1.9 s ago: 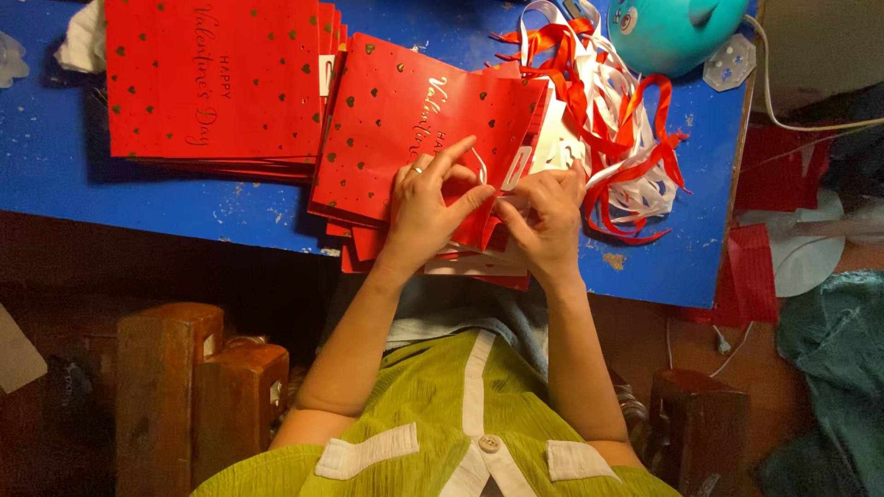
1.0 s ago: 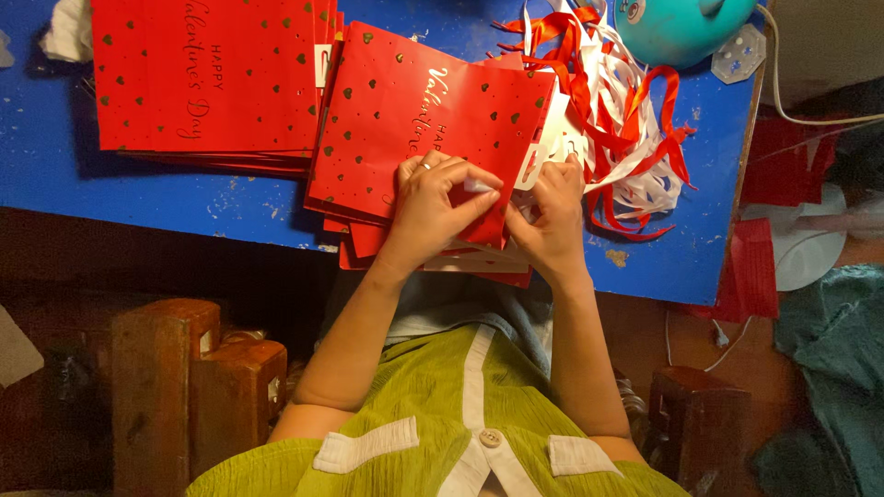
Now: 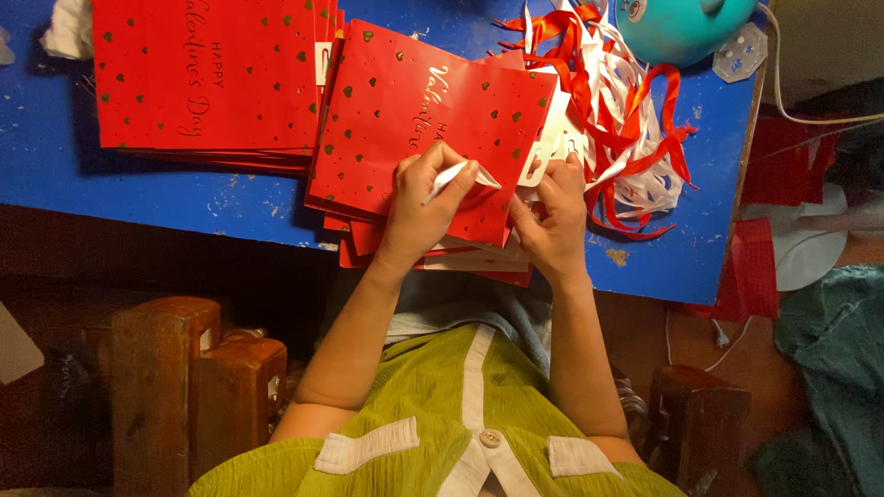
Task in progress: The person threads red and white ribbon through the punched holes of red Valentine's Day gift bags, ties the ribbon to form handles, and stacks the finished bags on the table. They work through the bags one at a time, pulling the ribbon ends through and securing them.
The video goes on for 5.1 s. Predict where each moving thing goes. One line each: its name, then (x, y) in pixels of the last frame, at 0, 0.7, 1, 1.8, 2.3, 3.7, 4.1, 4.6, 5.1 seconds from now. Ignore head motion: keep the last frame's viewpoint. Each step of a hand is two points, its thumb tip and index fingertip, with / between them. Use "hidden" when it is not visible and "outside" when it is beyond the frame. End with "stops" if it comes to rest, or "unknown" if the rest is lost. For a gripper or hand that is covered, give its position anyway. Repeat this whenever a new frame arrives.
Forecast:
red Valentine's gift bag: (428, 130) (429, 131) (428, 130) (428, 129) (429, 127) (430, 126) (431, 126) (448, 173) (428, 132)
white ribbon: (461, 171) (461, 173) (476, 167) (475, 162) (462, 148) (436, 139) (493, 179) (554, 58) (488, 167)
left hand: (477, 164)/(463, 180) (484, 176)/(472, 184) (498, 201)/(507, 176) (498, 188)/(490, 175) (488, 170)/(483, 169) (457, 153)/(462, 157) (488, 202)/(490, 196) (522, 93)/(530, 99) (495, 148)/(491, 159)
right hand: (507, 198)/(511, 178) (508, 200)/(507, 175) (508, 200)/(509, 173) (507, 201)/(510, 179) (509, 193)/(512, 186) (536, 184)/(531, 184) (514, 177)/(532, 174) (509, 178)/(525, 175) (515, 183)/(538, 138)

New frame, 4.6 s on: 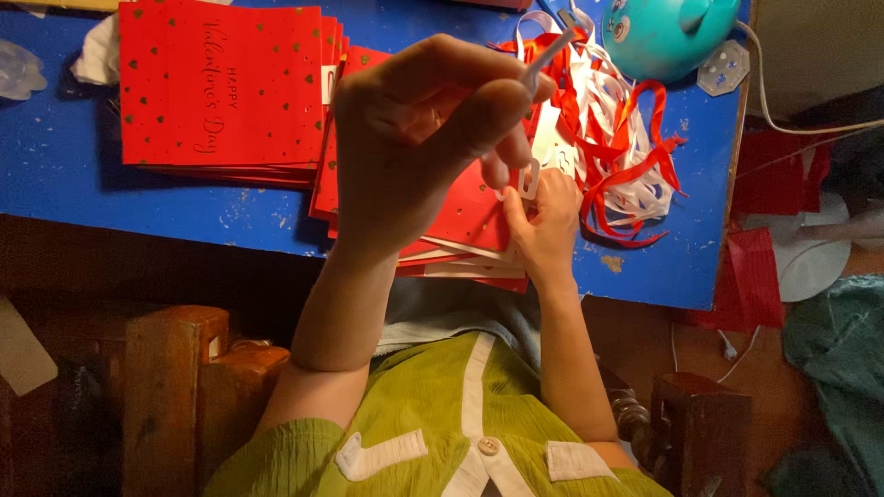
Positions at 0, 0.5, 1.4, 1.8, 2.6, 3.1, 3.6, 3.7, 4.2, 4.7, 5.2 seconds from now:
red Valentine's gift bag: (449, 186) (429, 148) (419, 176) (421, 174) (419, 175) (419, 174) (428, 175) stops
white ribbon: (536, 72) (487, 180) (480, 215) (478, 215) (480, 211) (532, 164) (480, 185) (480, 185) (468, 166) (483, 174) (486, 183)
left hand: (508, 104)/(517, 109) (493, 161)/(490, 172) (503, 170)/(490, 181) (511, 173)/(488, 180) (515, 164)/(497, 182) (514, 163)/(493, 176) (494, 138)/(501, 154) (494, 140)/(503, 145) (449, 147)/(453, 130) (477, 162)/(486, 151) (484, 168)/(492, 158)
right hand: (508, 191)/(523, 188) (514, 196)/(534, 152) (538, 203)/(519, 167) (510, 178)/(515, 163) (530, 171)/(532, 160) (539, 170)/(558, 148) (529, 167)/(536, 156) (519, 176)/(530, 155) (523, 178)/(532, 168) (514, 184)/(524, 166) (515, 189)/(523, 168)

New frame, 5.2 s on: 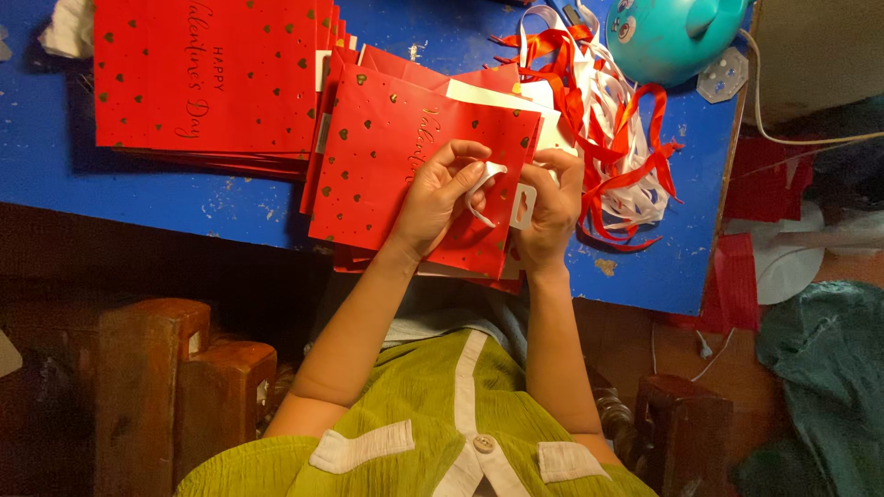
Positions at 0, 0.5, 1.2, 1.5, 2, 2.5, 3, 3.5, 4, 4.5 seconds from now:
red Valentine's gift bag: (423, 171) (422, 171) (420, 171) (413, 168) (403, 165) (390, 160) (413, 153) (411, 147) (414, 150) (425, 163)
white ribbon: (481, 179) (487, 185) (549, 174) (495, 188) (463, 172) hidden hidden hidden hidden hidden
red ribbon: hidden hidden hidden hidden hidden hidden (594, 224) (584, 204) (577, 207) (532, 227)
left hand: (479, 165)/(488, 154) (486, 173)/(489, 156) (499, 221)/(486, 155) (484, 212)/(485, 170) (449, 203)/(456, 147) (428, 277)/(416, 267) (510, 217)/(478, 182) (487, 209)/(479, 186) (491, 214)/(483, 187) (516, 227)/(518, 224)
right hand: (510, 187)/(519, 166) (512, 184)/(522, 166) (602, 174)/(607, 165) (516, 181)/(512, 170) (522, 201)/(515, 179) (507, 210)/(508, 193) (522, 220)/(518, 200) (576, 221)/(587, 214) (573, 217)/(595, 194) (568, 229)/(558, 194)

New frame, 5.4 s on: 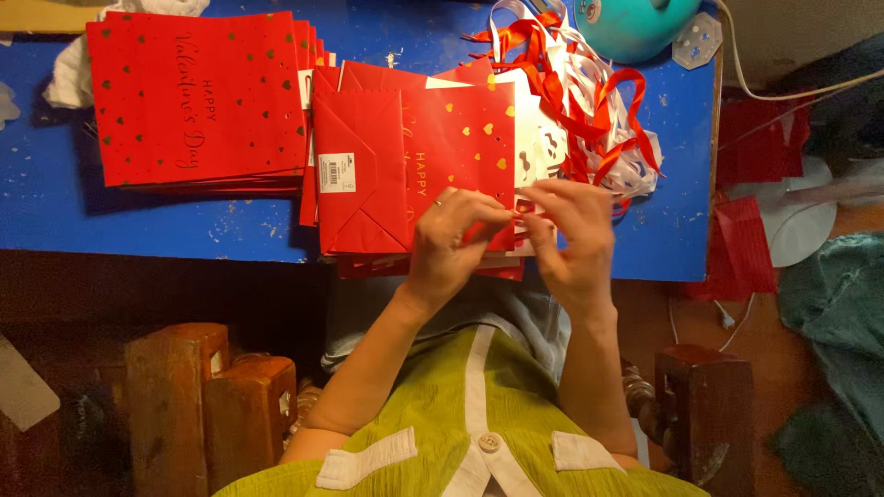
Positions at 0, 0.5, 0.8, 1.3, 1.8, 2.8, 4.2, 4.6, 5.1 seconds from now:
red ribbon: (522, 213) (535, 199) (489, 198) (488, 206) (476, 204) (470, 203) (424, 159) (421, 162) (422, 168)
left hand: (497, 227)/(503, 216) (521, 219)/(493, 171) (477, 212)/(474, 198) (478, 221)/(480, 208) (465, 197)/(464, 198) (489, 206)/(479, 202) (441, 179)/(441, 174) (440, 183)/(446, 174) (420, 168)/(431, 167)
right hand: (534, 214)/(534, 196) (546, 194)/(547, 191) (498, 194)/(502, 183) (494, 213)/(498, 205) (495, 216)/(502, 209) (502, 216)/(503, 207) (497, 215)/(498, 209) (494, 216)/(497, 208) (518, 208)/(524, 201)

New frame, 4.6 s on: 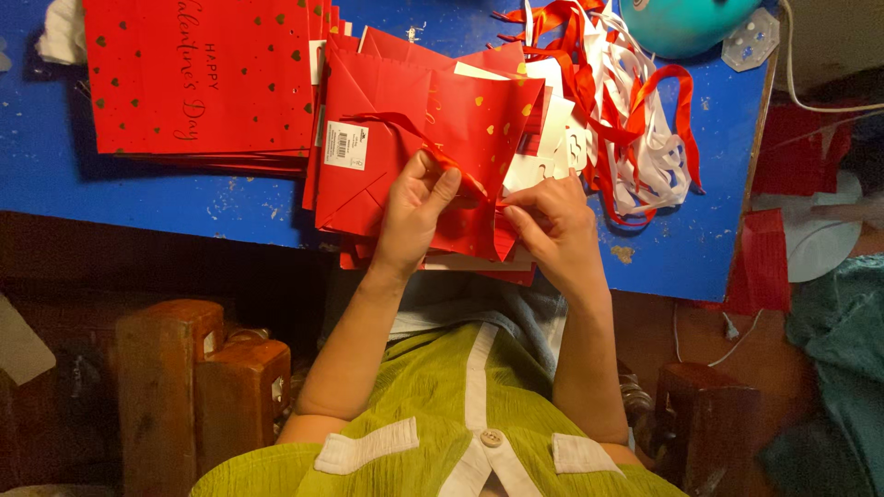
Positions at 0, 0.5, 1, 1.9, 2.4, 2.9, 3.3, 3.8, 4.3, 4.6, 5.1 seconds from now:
red ribbon: (435, 149) (436, 157) (441, 150) (492, 120) (478, 70) (459, 228) (458, 241) (466, 236) (473, 234) (472, 218) (480, 217)
left hand: (454, 172)/(460, 162) (434, 154)/(446, 154) (451, 163)/(461, 154) (466, 153)/(480, 128) (473, 71)/(506, 66) (499, 140)/(493, 158) (496, 142)/(487, 164) (503, 125)/(498, 151) (503, 137)/(501, 154) (504, 140)/(501, 159) (500, 140)/(500, 162)
right hand: (507, 212)/(511, 204) (533, 207)/(540, 200) (516, 191)/(529, 185) (492, 236)/(489, 227) (491, 252)/(486, 244) (541, 154)/(539, 127) (531, 136)/(523, 126) (528, 137)/(531, 129) (533, 144)/(535, 126) (542, 136)/(544, 131) (534, 145)/(539, 129)

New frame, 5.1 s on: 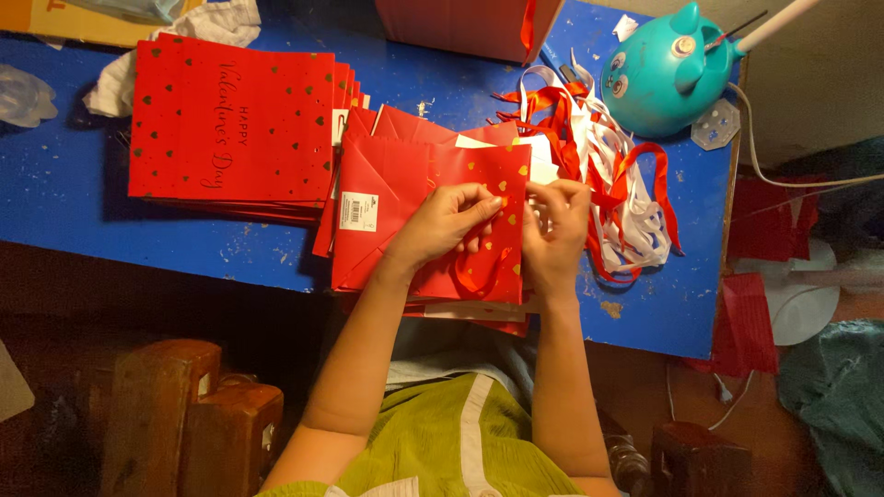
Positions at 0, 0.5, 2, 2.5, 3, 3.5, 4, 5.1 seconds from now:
red Valentine's gift bag: (431, 218) (429, 219) (432, 216) (428, 211) (423, 209) (443, 205) (454, 207) (533, 214)
red ribbon: (477, 269) (480, 254) (499, 210) (552, 181) (508, 199) (556, 181) (555, 192) hidden
red Valentine's gift bag: (233, 123) (233, 123) (233, 123) (233, 123) (233, 123) (233, 123) (233, 123) (417, 194)
left hand: (496, 199)/(496, 218) (495, 197)/(494, 216) (500, 207)/(498, 184) (510, 230)/(489, 190) (486, 242)/(484, 188) (532, 253)/(518, 189) (354, 154)/(357, 132) (490, 219)/(481, 205)
right hand: (528, 204)/(532, 191) (526, 206)/(529, 192) (536, 194)/(540, 193) (596, 196)/(585, 185) (467, 269)/(472, 261) (563, 228)/(569, 187) (439, 242)/(451, 195) (534, 235)/(540, 186)

